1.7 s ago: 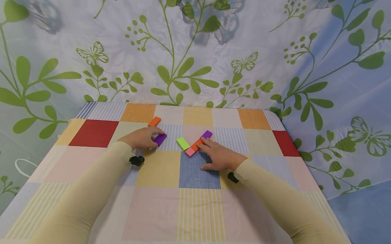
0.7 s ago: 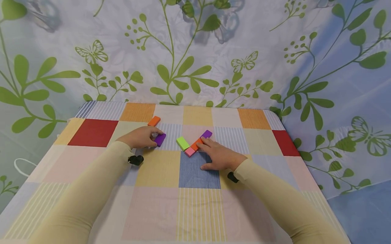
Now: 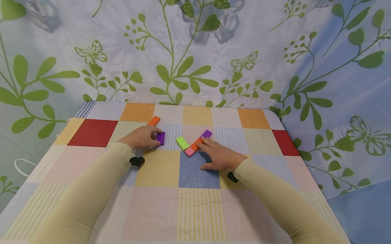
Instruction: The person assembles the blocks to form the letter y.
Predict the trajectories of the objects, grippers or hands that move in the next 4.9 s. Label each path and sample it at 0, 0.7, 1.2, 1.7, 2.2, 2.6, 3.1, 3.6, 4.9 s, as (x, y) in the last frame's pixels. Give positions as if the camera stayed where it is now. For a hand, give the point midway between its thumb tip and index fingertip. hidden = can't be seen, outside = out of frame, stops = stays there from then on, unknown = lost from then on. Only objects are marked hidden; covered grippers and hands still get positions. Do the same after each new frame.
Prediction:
purple block: (161, 138) (166, 132) (170, 131) (173, 131) stops
left hand: (163, 139) (169, 134) (172, 133) (176, 133) (178, 133) (177, 132) (178, 133) (178, 134) (155, 135)

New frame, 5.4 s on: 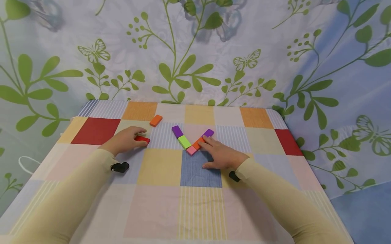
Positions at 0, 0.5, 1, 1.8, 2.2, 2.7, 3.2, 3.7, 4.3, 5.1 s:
red block: (142, 140) (141, 139) (144, 140) (144, 141) (146, 142) (156, 146) (171, 153) (179, 160) (182, 161) (184, 159)
left hand: (149, 138) (147, 138) (150, 139) (148, 142) (151, 143) (161, 147) (175, 155) (184, 161) stops

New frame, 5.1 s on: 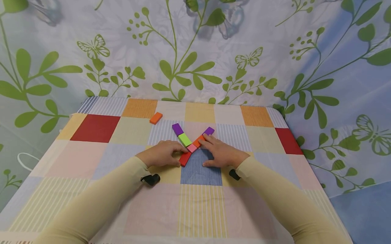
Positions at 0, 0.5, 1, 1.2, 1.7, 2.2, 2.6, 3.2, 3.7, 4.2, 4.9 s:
left hand: (187, 160) (188, 159) (188, 159) (188, 159) (185, 155) (168, 131) (160, 122) stops

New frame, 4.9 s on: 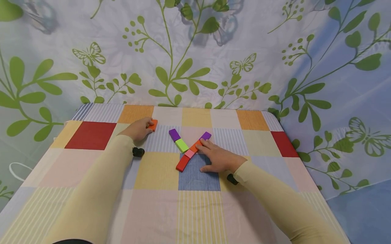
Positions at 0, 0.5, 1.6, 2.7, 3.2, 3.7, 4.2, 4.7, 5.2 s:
orange block: (153, 125) (153, 125) (152, 133) (166, 157) (171, 171) (172, 178) stops
left hand: (154, 128) (154, 128) (155, 136) (169, 160) (174, 174) (174, 182) (174, 182) (176, 179) (176, 178)

